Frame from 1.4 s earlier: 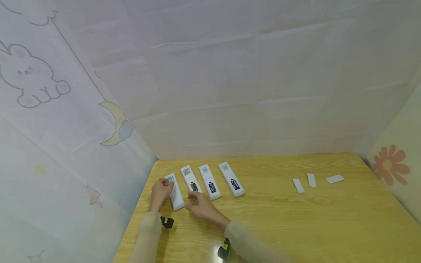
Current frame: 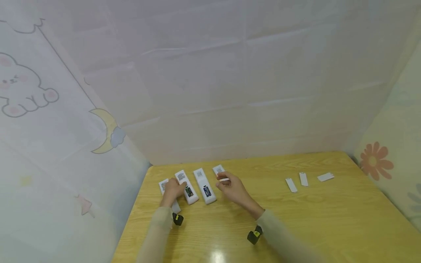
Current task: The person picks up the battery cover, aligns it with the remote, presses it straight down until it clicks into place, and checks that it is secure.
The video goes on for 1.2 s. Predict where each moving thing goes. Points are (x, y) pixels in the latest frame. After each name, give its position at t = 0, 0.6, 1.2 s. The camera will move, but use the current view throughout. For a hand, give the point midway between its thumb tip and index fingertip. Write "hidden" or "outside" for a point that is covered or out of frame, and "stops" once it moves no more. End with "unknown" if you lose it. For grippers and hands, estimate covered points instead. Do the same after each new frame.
right hand: (221, 180) (236, 171) (248, 165)

